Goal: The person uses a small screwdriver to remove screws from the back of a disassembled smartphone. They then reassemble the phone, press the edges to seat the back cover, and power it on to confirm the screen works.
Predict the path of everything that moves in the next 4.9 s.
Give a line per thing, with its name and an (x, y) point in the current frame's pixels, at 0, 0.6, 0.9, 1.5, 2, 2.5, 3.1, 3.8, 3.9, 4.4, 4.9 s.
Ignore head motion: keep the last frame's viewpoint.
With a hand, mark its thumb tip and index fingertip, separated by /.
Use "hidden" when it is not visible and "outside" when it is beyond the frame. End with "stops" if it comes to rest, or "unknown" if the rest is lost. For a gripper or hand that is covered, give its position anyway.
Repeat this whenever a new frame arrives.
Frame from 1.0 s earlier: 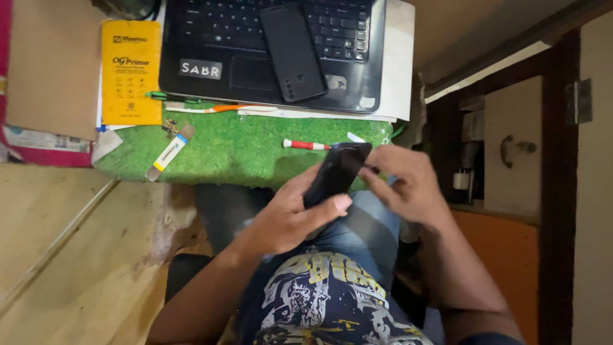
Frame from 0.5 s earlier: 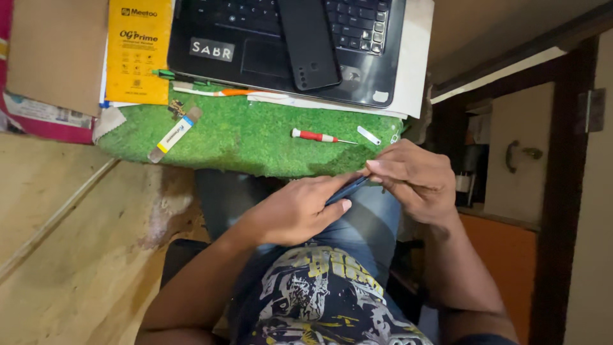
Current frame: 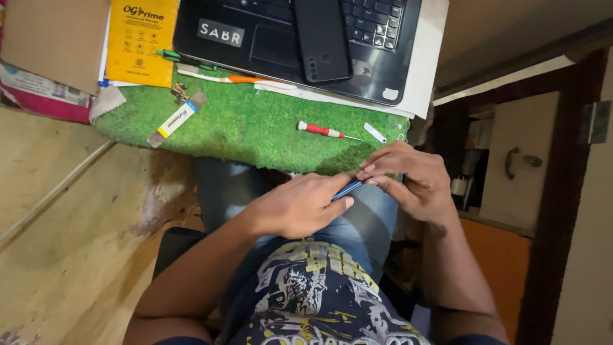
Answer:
blue smartphone: (347, 190) (345, 193) (348, 200) (334, 227) (339, 227) (372, 191) (451, 150) (351, 142) (352, 143) (334, 147) (321, 160)
black phone back cover: (321, 32) (321, 32) (321, 32) (321, 32) (321, 32) (321, 32) (328, 29) (317, 126) (323, 133) (330, 138) (319, 148)
left hand: (350, 203)/(348, 184) (347, 207)/(348, 185) (346, 216)/(354, 208) (347, 226)/(361, 232) (353, 228)/(364, 231) (365, 142)/(351, 149) (324, 78)/(331, 69) (268, 93)/(342, 89) (258, 91)/(347, 92) (323, 130)/(329, 106) (305, 133)/(312, 104)
right hand: (370, 178)/(370, 169) (366, 181)/(361, 173) (379, 200)/(363, 180) (396, 224)/(377, 202) (398, 222)/(384, 203) (407, 193)/(410, 154) (485, 138)/(454, 124) (360, 160)/(378, 102) (361, 159)/(377, 110) (349, 174)/(366, 122) (350, 194)/(359, 153)

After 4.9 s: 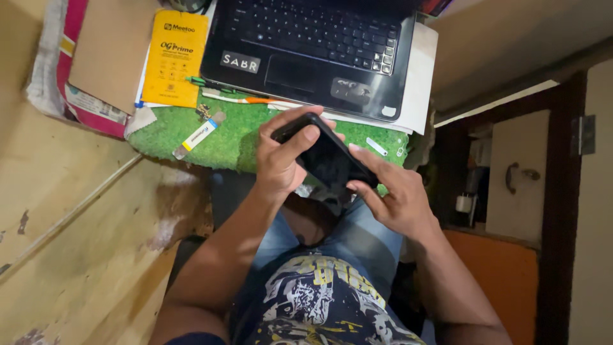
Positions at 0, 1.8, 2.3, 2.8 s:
blue smartphone: (326, 154) (321, 122) (300, 118) (245, 123)
black phone back cover: (325, 155) (318, 123) (299, 119) (245, 125)
left hand: (312, 130)/(318, 108) (289, 102)/(336, 103) (264, 97)/(302, 95) (233, 119)/(220, 91)

